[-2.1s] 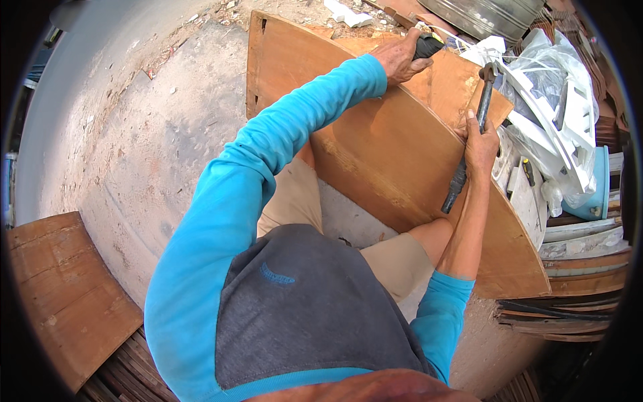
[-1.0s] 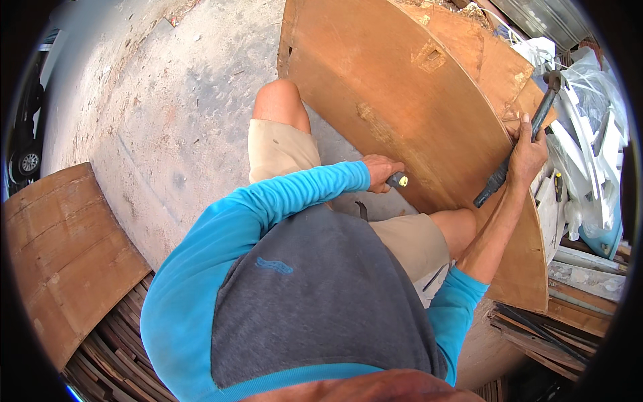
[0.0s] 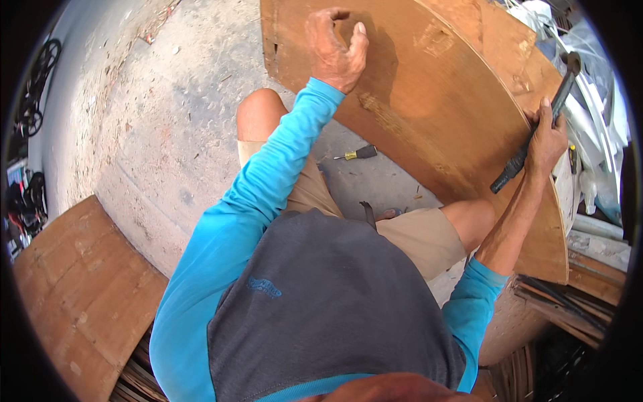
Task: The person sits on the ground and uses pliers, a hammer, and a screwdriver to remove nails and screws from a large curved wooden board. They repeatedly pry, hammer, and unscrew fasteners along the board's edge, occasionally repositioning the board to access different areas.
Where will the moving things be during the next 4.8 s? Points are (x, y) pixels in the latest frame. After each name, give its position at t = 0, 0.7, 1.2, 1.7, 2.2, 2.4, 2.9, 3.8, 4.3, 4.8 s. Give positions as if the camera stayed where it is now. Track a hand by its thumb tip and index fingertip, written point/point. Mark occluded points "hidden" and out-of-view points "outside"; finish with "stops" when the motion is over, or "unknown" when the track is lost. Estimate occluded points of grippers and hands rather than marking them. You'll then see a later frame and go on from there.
large plywood board: (437, 111) (449, 138) (473, 158) (467, 145) (472, 153) (470, 155) (422, 129) (399, 95) stops
claw hammer with dark handle: (543, 129) (437, 225) (394, 202) stops
black-handled pincer pliers: hidden (470, 253) (470, 253) (470, 253) (468, 249) (465, 245) (451, 247) (246, 106) (249, 96) (247, 87)
left hand: (361, 26)/(342, 12) (422, 23)/outside (409, 15)/outside (402, 23)/outside (421, 37)/outside (425, 39)/outside outside (284, 2)/outside (283, 4)/outside (280, 5)/outside
right hand: (545, 100)/(540, 108) (452, 220)/(449, 221) (455, 213)/(454, 217) (469, 251)/(482, 251) (449, 248)/(459, 247) (447, 242)/(453, 247) (461, 254)/(464, 249) (256, 112)/(260, 104) (245, 99)/(253, 92) (240, 95)/(247, 86)

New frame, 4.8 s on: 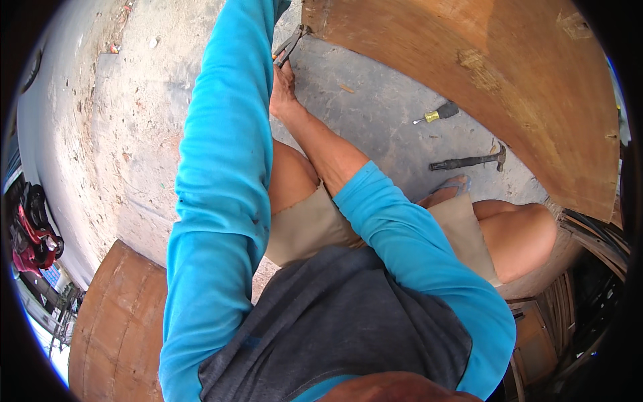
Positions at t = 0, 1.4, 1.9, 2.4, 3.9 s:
large plywood board: (517, 65) (521, 68) (522, 67) (513, 63) (520, 86)
black-handled pincer pliers: (286, 52) (295, 66) (309, 73) (326, 72) (298, 42)
right hand: (267, 66)/(270, 53) (282, 58)/(280, 64) (293, 62)/(293, 69) (306, 66)/(308, 71) (284, 39)/(266, 48)

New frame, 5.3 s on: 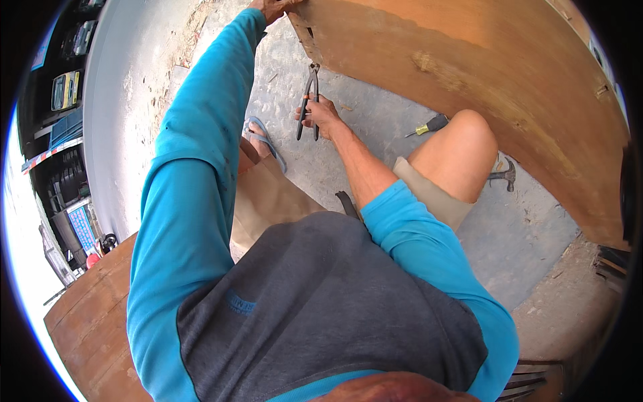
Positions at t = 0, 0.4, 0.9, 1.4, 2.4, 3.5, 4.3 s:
large plywood board: (482, 55) (452, 61) (389, 59) (330, 19) (364, 36) (369, 59) (349, 75)
black-handled pincer pliers: (309, 99) (299, 104) (294, 94) (317, 104) (315, 89) (294, 90) (292, 86)
right hand: (307, 103)/(305, 97) (298, 107)/(295, 100) (293, 97)/(294, 88) (311, 101)/(317, 93) (309, 87)/(312, 79) (291, 93)/(294, 81) (294, 81)/(290, 75)

